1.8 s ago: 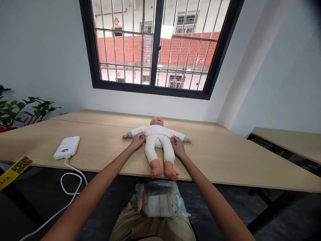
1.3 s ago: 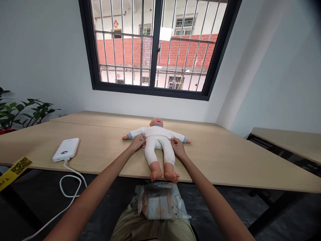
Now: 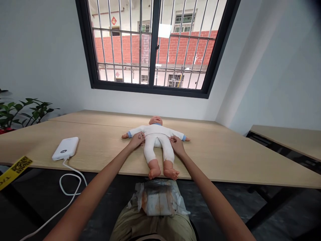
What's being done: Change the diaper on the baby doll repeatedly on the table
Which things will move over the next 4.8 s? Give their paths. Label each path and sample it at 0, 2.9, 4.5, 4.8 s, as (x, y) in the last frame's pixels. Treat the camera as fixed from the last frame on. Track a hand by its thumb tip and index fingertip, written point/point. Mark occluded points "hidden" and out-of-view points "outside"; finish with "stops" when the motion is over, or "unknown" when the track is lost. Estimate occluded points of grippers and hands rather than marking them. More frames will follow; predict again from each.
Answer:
white disposable diaper: (159, 199) (169, 233) (174, 193) (175, 187)
left hand: (147, 139)/(144, 138) (145, 232)/(165, 224) (129, 212)/(152, 223) (145, 160)/(144, 160)
right hand: (170, 140)/(169, 140) (207, 237)/(176, 221) (184, 172)/(185, 168) (188, 159)/(188, 157)

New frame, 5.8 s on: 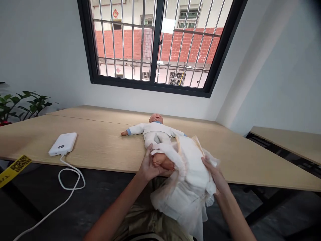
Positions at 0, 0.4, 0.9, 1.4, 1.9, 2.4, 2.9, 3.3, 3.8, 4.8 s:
white disposable diaper: (187, 184) (180, 177) (170, 169) (162, 163) (156, 158) (156, 157) (156, 157) (156, 155) stops
left hand: (153, 145)/(160, 152) (155, 125)/(163, 130) (156, 110)/(167, 116) (152, 145)/(158, 153) stops
right hand: (200, 159)/(199, 155) (181, 155)/(181, 154) unknown

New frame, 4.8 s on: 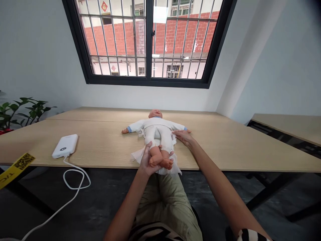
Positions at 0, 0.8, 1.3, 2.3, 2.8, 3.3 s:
left hand: (152, 143)/(161, 147) (153, 143)/(160, 147) (153, 143)/(161, 146) (153, 121)/(160, 126) (153, 143)/(159, 147) (142, 139)/(148, 141)
right hand: (172, 132)/(173, 132) (181, 129)/(182, 130) unknown

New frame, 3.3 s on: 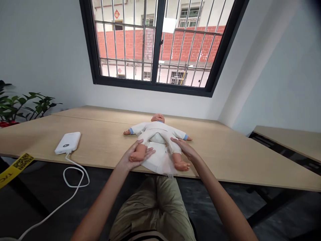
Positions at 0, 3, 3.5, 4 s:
white disposable diaper: (160, 157) (159, 136) (159, 139) (159, 139)
left hand: (144, 142)/(150, 144) (151, 122)/(150, 122) (171, 144)/(174, 139) (170, 143)/(172, 134)

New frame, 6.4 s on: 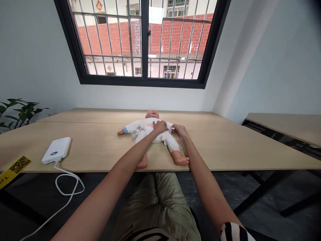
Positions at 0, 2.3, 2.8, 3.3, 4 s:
left hand: (167, 129)/(167, 130) (160, 133)/(160, 129) (139, 123)/(137, 125) (132, 132)/(132, 132) (148, 127)/(149, 128)

